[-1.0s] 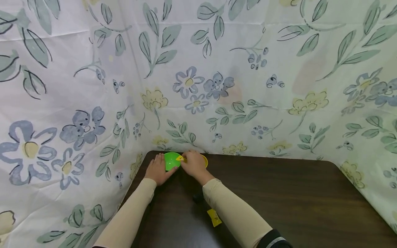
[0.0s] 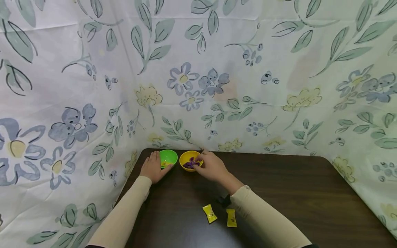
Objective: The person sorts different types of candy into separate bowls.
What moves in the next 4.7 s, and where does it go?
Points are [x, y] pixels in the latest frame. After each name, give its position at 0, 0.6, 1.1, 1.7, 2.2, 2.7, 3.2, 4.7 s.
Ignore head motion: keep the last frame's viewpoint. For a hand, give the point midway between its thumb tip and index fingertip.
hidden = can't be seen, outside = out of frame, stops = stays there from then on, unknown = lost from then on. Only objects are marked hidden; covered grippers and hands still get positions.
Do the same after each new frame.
yellow wrapped candy: [231, 218] [231, 218] [231, 218] [231, 214] [230, 214] [229, 210] [217, 198] [190, 173]
right hand: [194, 166] [221, 198] [234, 218] [230, 221] [231, 220] [230, 216] [218, 203] [191, 178]

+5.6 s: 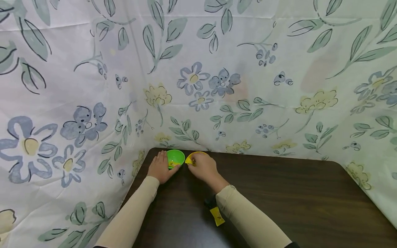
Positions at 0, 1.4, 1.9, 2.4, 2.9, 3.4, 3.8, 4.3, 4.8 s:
yellow wrapped candy: [189, 161] [174, 164] hidden hidden hidden hidden hidden hidden hidden
right hand: [190, 164] [183, 162] [194, 184] [212, 211] [218, 220] [218, 225] [214, 223] [215, 222] [211, 219]

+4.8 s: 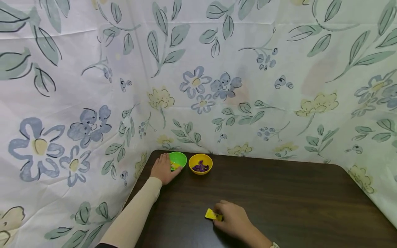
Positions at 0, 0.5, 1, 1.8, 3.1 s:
yellow wrapped candy: [214, 216] [207, 205] [200, 194] [194, 179] [183, 156]
right hand: [213, 220] [206, 210] [200, 198] [192, 182] [184, 159]

